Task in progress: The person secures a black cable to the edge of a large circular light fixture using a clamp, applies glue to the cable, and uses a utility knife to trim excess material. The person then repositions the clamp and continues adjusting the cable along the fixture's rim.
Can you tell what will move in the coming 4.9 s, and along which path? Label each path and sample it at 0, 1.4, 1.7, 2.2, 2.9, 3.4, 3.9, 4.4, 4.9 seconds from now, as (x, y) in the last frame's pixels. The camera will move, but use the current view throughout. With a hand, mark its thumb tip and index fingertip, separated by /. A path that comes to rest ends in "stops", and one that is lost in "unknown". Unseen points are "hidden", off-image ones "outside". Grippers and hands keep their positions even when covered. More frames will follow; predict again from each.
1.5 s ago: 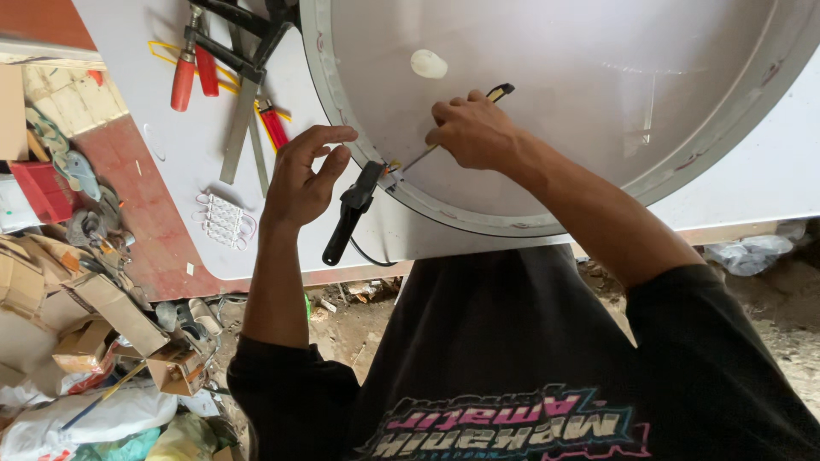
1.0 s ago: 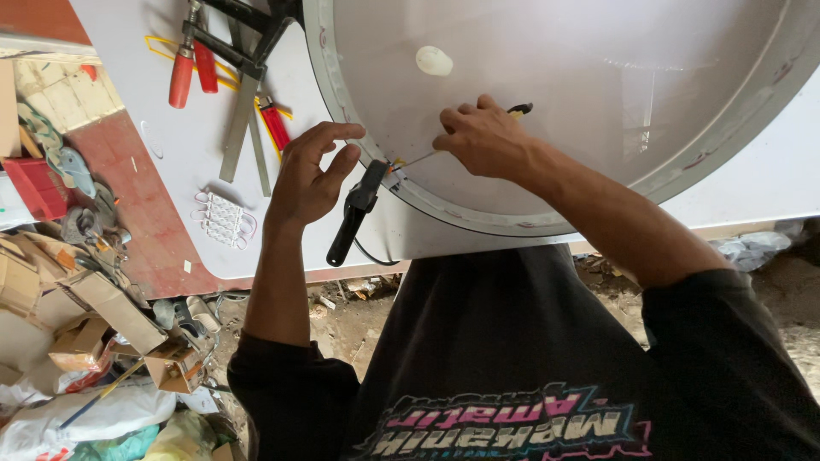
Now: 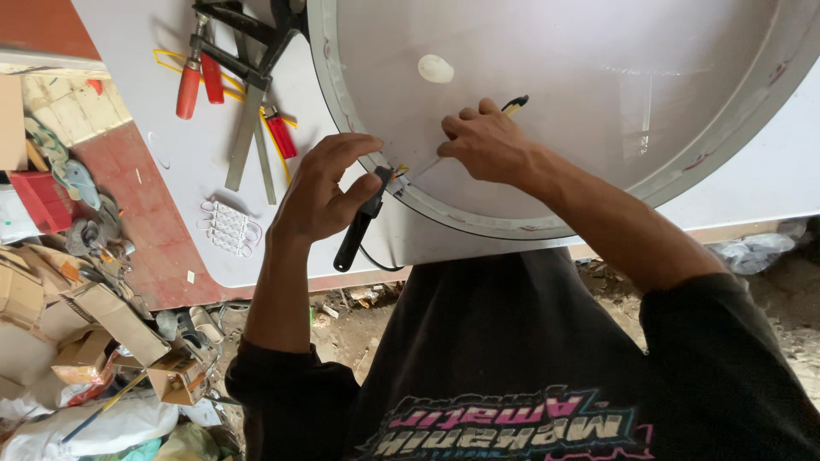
yellow and black utility knife: (471, 133) (523, 124) stops
small white glue bottle: (436, 69) (436, 69) (436, 69) (436, 69) (436, 69) (438, 81) (476, 167) (458, 178) (451, 183)
left hand: (371, 178)/(382, 150) (402, 125)/(399, 166) (428, 153)/(404, 188) (436, 169)/(395, 190) (452, 218)/(399, 198) (443, 206)/(384, 190) (412, 202)/(402, 197) (410, 186)/(403, 190) (413, 188)/(406, 189)
right hand: (459, 149)/(451, 155) (438, 149)/(447, 135) (411, 183)/(411, 180) (420, 178)/(420, 182) (420, 177)/(423, 167) (432, 92)/(440, 63) (489, 175)/(479, 157) (473, 187)/(464, 172) (468, 192)/(458, 178)

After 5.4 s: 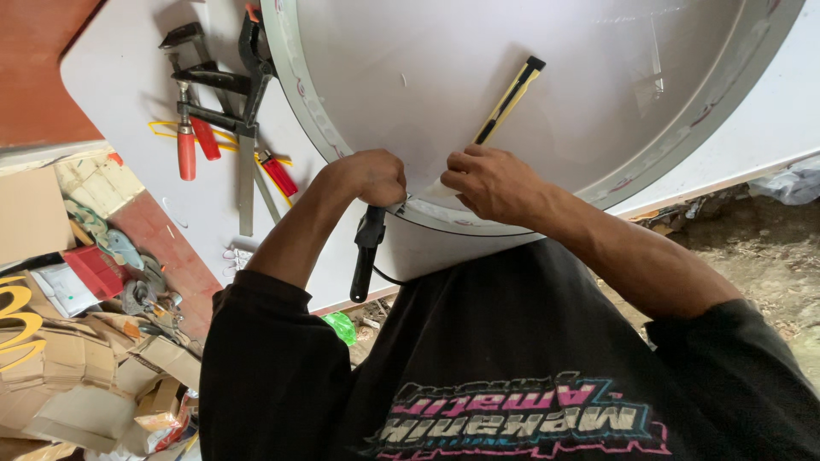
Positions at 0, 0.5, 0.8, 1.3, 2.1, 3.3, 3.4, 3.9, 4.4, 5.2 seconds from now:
small white glue bottle: (443, 190) (450, 183) (444, 192) (445, 191) (454, 195) (421, 125) stops
left hand: (397, 199)/(397, 202) (397, 203)/(400, 203) (400, 203)/(404, 204) (401, 202)/(402, 203) (401, 204)/(404, 203) (408, 195)/(401, 197) (409, 193)/(399, 196) (405, 193)/(395, 204) (410, 206)/(397, 206) (413, 214)/(394, 213)
right hand: (461, 194)/(450, 183) (469, 188)/(460, 176) (463, 194)/(450, 183) (463, 196)/(454, 184) (456, 201)/(448, 182) (414, 233)/(401, 202) (407, 243)/(404, 203) (414, 239)/(400, 206) (418, 234)/(412, 213) (435, 223)/(443, 202)

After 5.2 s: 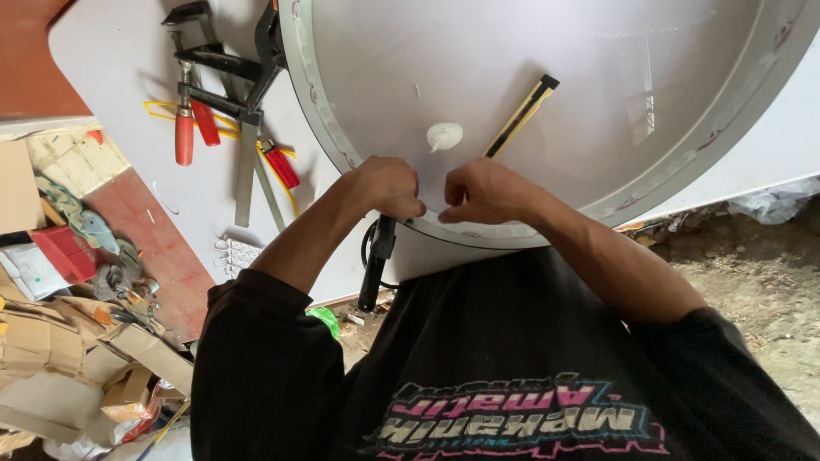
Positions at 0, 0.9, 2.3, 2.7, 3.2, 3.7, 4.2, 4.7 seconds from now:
small white glue bottle: (445, 136) (445, 136) (461, 155) (453, 136) (444, 114) (435, 93) (439, 98) (439, 98)
large round light fixture: (541, 64) (519, 54) (517, 44) stops
left hand: (421, 211)/(400, 209) (413, 209)/(405, 196) (412, 208)/(413, 186) (413, 207)/(411, 190) (417, 208)/(414, 191) (419, 201)/(416, 193) (427, 197)/(424, 174) (432, 178)/(426, 151)
right hand: (444, 221)/(452, 201) (486, 205)/(481, 192) (467, 151)/(458, 152) (462, 157)/(461, 162) (479, 149)/(467, 148) (440, 104)/(431, 74) (432, 219)/(426, 179) (438, 212)/(424, 180)

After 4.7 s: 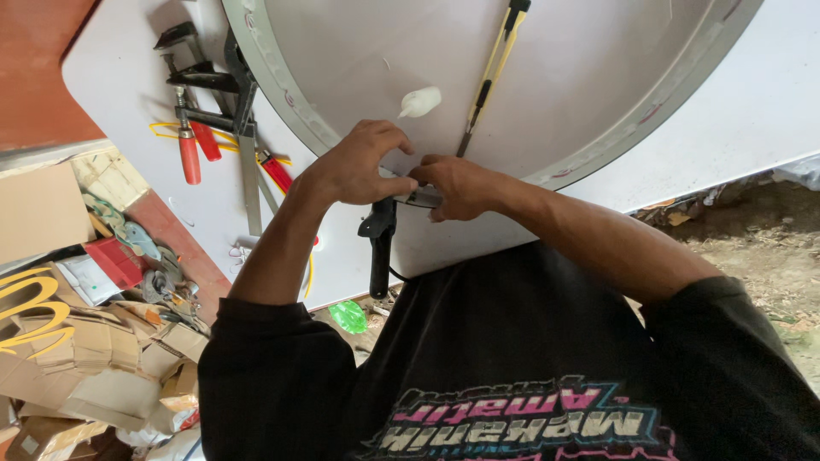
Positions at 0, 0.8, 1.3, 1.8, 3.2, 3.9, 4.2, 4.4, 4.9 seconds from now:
left hand: (416, 187)/(410, 158) (414, 191)/(400, 202) (414, 212)/(400, 203) (402, 186)/(399, 170) (375, 165)/(396, 165) (425, 203)/(401, 197) (416, 197)/(397, 195) (420, 198)/(407, 190) (417, 212)/(399, 199)
right hand: (430, 218)/(414, 186) (437, 142)/(447, 112) (424, 137)/(434, 92) (421, 224)/(409, 189) (422, 210)/(407, 179) (424, 215)/(417, 184) (426, 214)/(417, 184) (424, 217)/(422, 176) (426, 216)/(420, 171)

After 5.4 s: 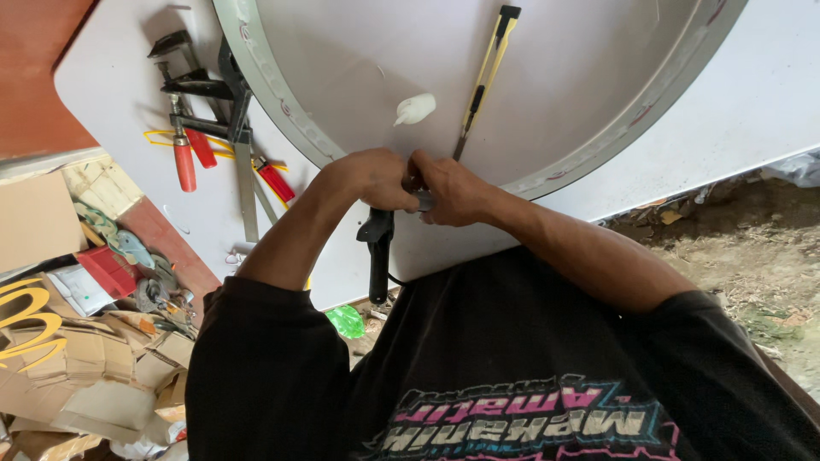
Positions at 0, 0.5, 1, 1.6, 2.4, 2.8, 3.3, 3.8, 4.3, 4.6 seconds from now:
left hand: (421, 217)/(397, 203) (422, 207)/(402, 199) (411, 199)/(401, 195) (405, 197)/(408, 191) (422, 226)/(408, 194) (433, 224)/(412, 192) (429, 199)/(410, 184) (396, 169)/(388, 163) (399, 179)/(397, 187) (406, 188)/(403, 191)

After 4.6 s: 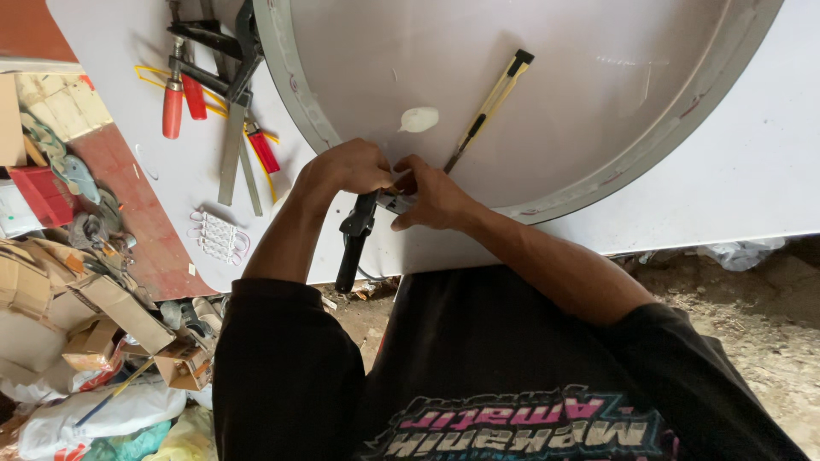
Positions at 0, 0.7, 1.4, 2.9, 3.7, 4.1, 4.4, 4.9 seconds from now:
small white glue bottle: (419, 119) (419, 119) (419, 119) (418, 147) (424, 153) (415, 156) (413, 149) (424, 139)
left hand: (393, 188)/(388, 189) (395, 182)/(394, 177) (352, 203)/(397, 170) (389, 189)/(389, 183) stops
right hand: (390, 228)/(396, 170) (394, 215)/(402, 183) (393, 209)/(396, 186) (433, 154)/(426, 133) (436, 154)/(428, 158) (428, 156)/(427, 161) (419, 158)/(419, 164) (440, 137)/(435, 141)

